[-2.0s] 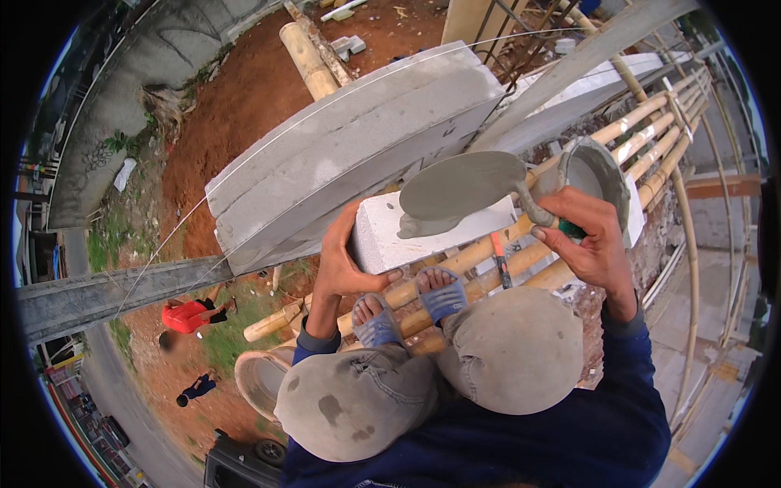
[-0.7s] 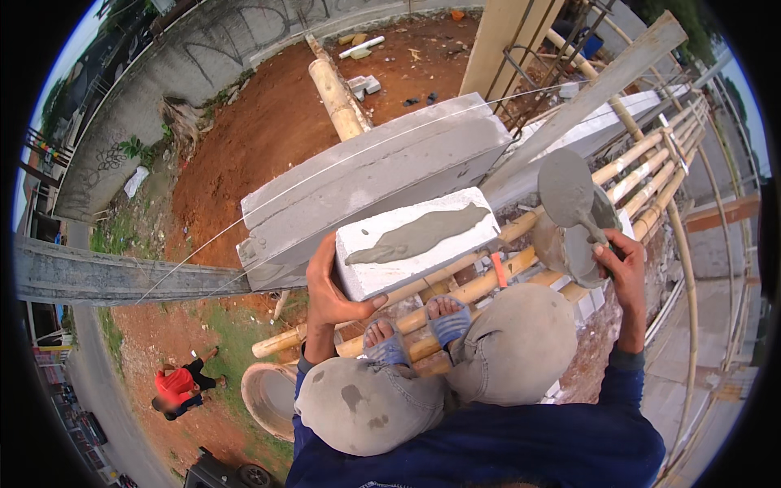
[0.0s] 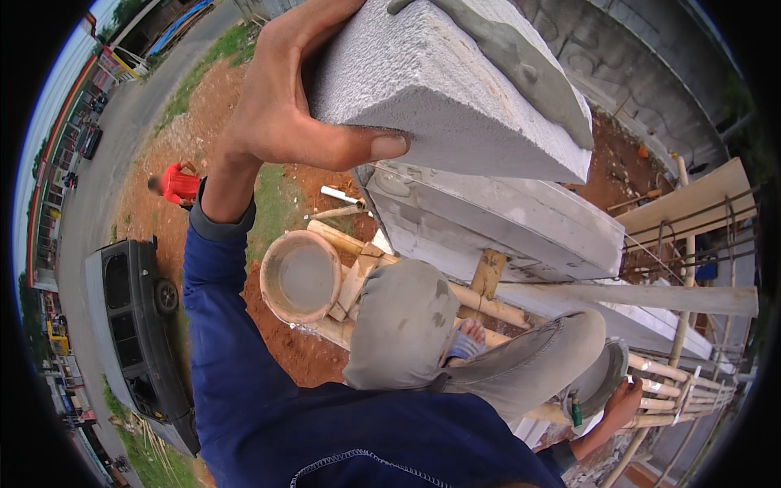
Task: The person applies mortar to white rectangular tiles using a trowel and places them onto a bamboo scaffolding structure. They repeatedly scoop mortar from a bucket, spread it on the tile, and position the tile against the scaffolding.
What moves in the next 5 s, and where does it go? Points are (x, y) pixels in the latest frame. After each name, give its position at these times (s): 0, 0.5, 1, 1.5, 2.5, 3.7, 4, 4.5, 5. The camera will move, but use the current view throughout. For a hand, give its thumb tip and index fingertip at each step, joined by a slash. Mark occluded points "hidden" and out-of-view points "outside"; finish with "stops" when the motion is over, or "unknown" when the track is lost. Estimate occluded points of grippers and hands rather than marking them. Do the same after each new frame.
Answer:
white concrete block: (454, 91) (438, 66) (406, 117) (402, 117) (407, 150) stops
left hand: (369, 143)/(404, 7) (423, 66)/(473, 33) (395, 115)/(433, 87) (403, 114)/(428, 83) (398, 152)/(429, 127) (320, 109)/(344, 92) (339, 117)/(364, 125) (360, 125)/(370, 126) (365, 119)/(369, 124)
right hand: (628, 381)/(636, 378) (594, 295)/(609, 279) (540, 274)/(550, 255) (524, 269)/(533, 252) (513, 272)/(521, 254) (422, 154)/(399, 114) (423, 150)/(397, 114) (424, 151)/(395, 119) (389, 96)/(394, 75)

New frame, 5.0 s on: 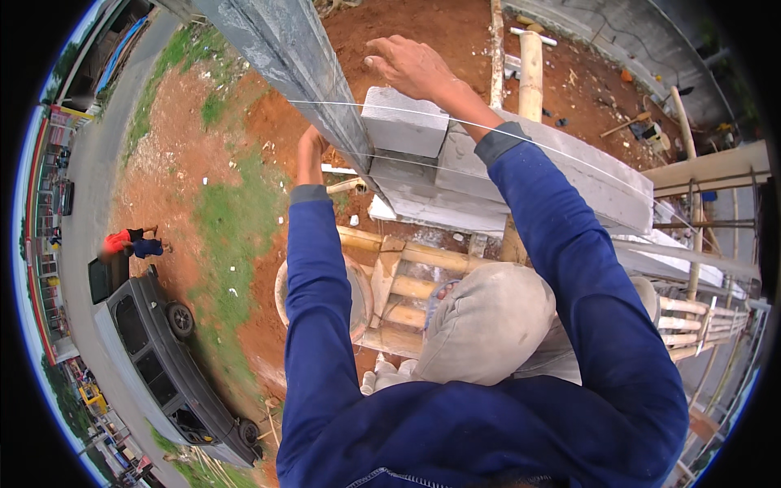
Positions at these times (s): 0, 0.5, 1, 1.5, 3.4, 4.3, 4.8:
white concrete block: hidden hidden hidden hidden (620, 354) (619, 278) (626, 288)
trowel with green handle: (618, 359) (618, 359) (618, 359) (618, 359) (618, 359) (618, 359) (607, 341)
left hand: (343, 101)/(349, 106) (344, 102)/(346, 112) (350, 90)/(349, 106) (369, 98)/(367, 112) (379, 107)/(368, 100) (654, 295)/(646, 270) (653, 286)/(640, 274)
right hand: (371, 69)/(369, 42) (366, 103)/(365, 74) (391, 106)/(396, 73) (434, 141)/(411, 91) (638, 379)/(629, 376) (620, 353)/(628, 337) (606, 353)/(607, 355)

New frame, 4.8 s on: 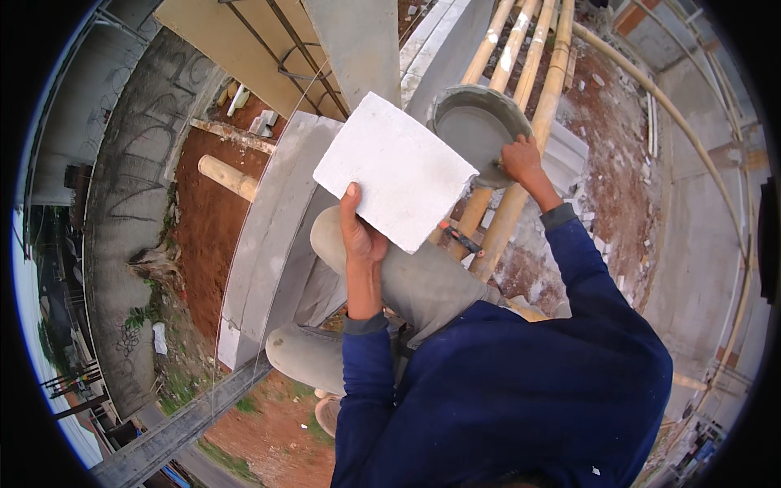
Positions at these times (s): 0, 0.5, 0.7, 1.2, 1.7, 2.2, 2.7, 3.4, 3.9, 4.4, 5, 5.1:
white concrete block: (394, 172) (402, 181) (416, 177) (449, 132) (440, 133) (433, 129) (439, 132) (478, 120) (428, 91) (152, 412) (193, 407) (201, 400)
trowel with green handle: (491, 159) (491, 149) (499, 152) (542, 94) (489, 123) (482, 101) (511, 114) (502, 166) stops
left hand: (352, 188)/(366, 168) (354, 211)/(366, 173) (346, 186)/(377, 155) (385, 138)/(409, 111) (384, 135)/(408, 108) (383, 134)/(405, 108) (387, 137)/(414, 115) (465, 130)/(436, 89) (457, 147)/(399, 55) (234, 406)/(225, 405) (194, 446)/(185, 450) (171, 449)/(158, 449)
right hand: (505, 162)/(508, 159) (512, 171)/(517, 166) (511, 179)/(513, 182) (567, 156)/(549, 140) (508, 201)/(512, 170) (499, 181)/(505, 149) (522, 149)/(527, 141) (530, 98)/(539, 66) (495, 87)/(463, 6) (142, 300)/(88, 293) (187, 358)/(158, 327) (193, 352)/(167, 322)

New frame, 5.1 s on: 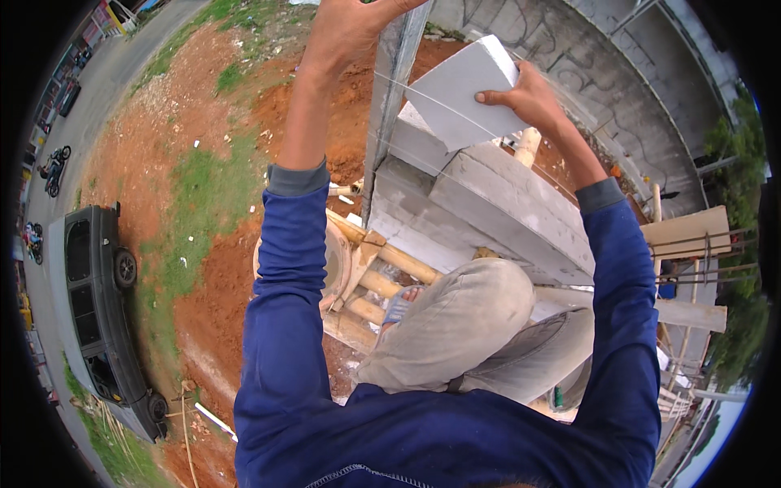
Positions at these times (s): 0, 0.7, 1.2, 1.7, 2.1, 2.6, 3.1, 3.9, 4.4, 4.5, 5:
white concrete block: (466, 95) (437, 121) (430, 125) (412, 152) (422, 144) (415, 151) stops
left hand: outside outside outside outside outside (408, 170)/(388, 163) (403, 175)/(402, 152) (422, 181)/(426, 140) (406, 159)/(386, 162) (409, 147)/(397, 158) (411, 148)/(402, 161)
right hand: (482, 97)/(509, 74) (456, 131)/(471, 92) (437, 140)/(452, 100) (413, 174)/(424, 133) (526, 78)/(523, 85) (439, 182)/(441, 159) (450, 141)/(454, 125) (414, 99)/(420, 118) (415, 100)/(420, 122) (414, 100)/(419, 122) (409, 100)/(414, 116)

